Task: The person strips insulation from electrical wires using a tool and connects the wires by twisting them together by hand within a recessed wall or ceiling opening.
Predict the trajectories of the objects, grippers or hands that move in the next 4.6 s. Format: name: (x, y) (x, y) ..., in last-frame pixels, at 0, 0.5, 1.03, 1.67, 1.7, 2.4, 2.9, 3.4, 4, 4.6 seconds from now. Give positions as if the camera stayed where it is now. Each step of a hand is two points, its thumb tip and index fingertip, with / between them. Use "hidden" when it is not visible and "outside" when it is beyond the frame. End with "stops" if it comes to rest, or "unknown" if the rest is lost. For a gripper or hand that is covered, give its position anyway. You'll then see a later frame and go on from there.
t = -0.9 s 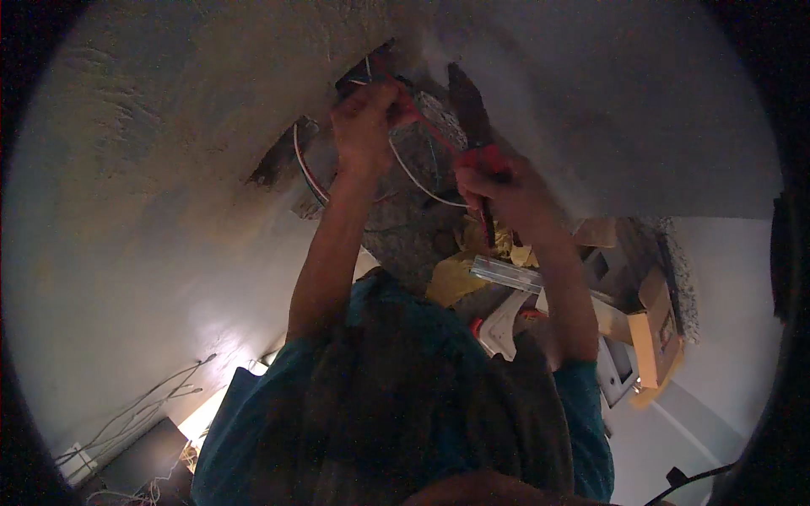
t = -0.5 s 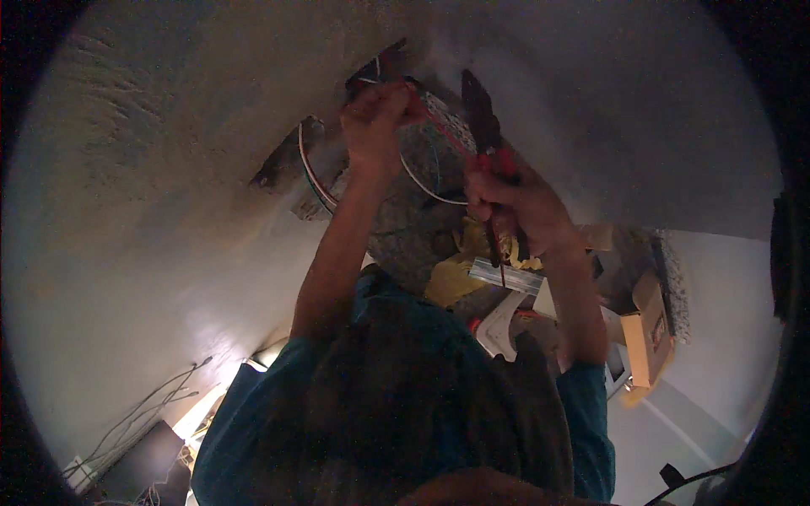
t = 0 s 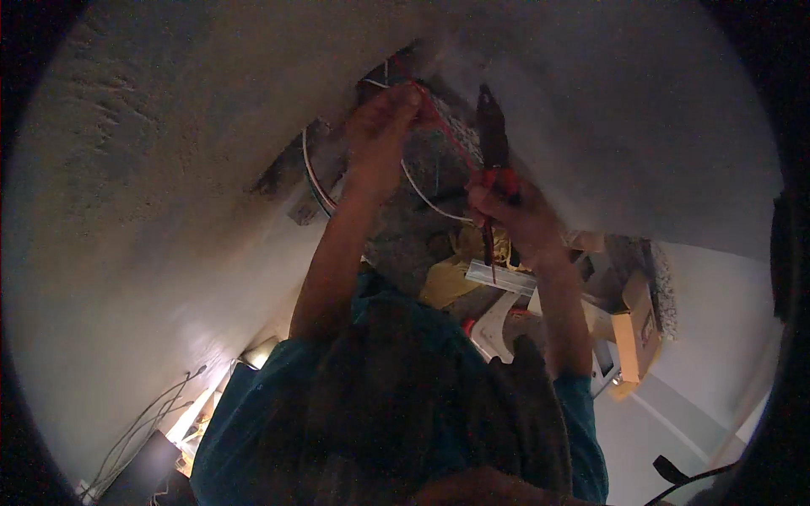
red-handled pliers: (495, 161) (494, 164) (496, 156) (494, 163) (495, 163) (490, 164) (521, 139) (509, 158) (502, 154) (520, 154)
bunch of red wires: (458, 143) (459, 147) (460, 145) (460, 145) (459, 145) (452, 151) (482, 131) (471, 145) (466, 148) (482, 142)
left hand: (415, 98)/(421, 94) (419, 102)/(426, 94) (415, 97)/(421, 90) (411, 94)/(422, 92) (411, 95)/(421, 92) (417, 99)/(424, 95) (424, 94)/(428, 87) (421, 98)/(427, 89) (423, 100)/(426, 90) (450, 138)/(447, 135)
right hand: (476, 194)/(473, 187) (474, 195)/(473, 189) (478, 198)/(475, 195) (475, 200)/(473, 191) (474, 199)/(474, 191) (473, 202)/(475, 195) (515, 170)/(501, 166) (500, 191)/(490, 183) (484, 194)/(477, 182) (507, 192)/(496, 178)

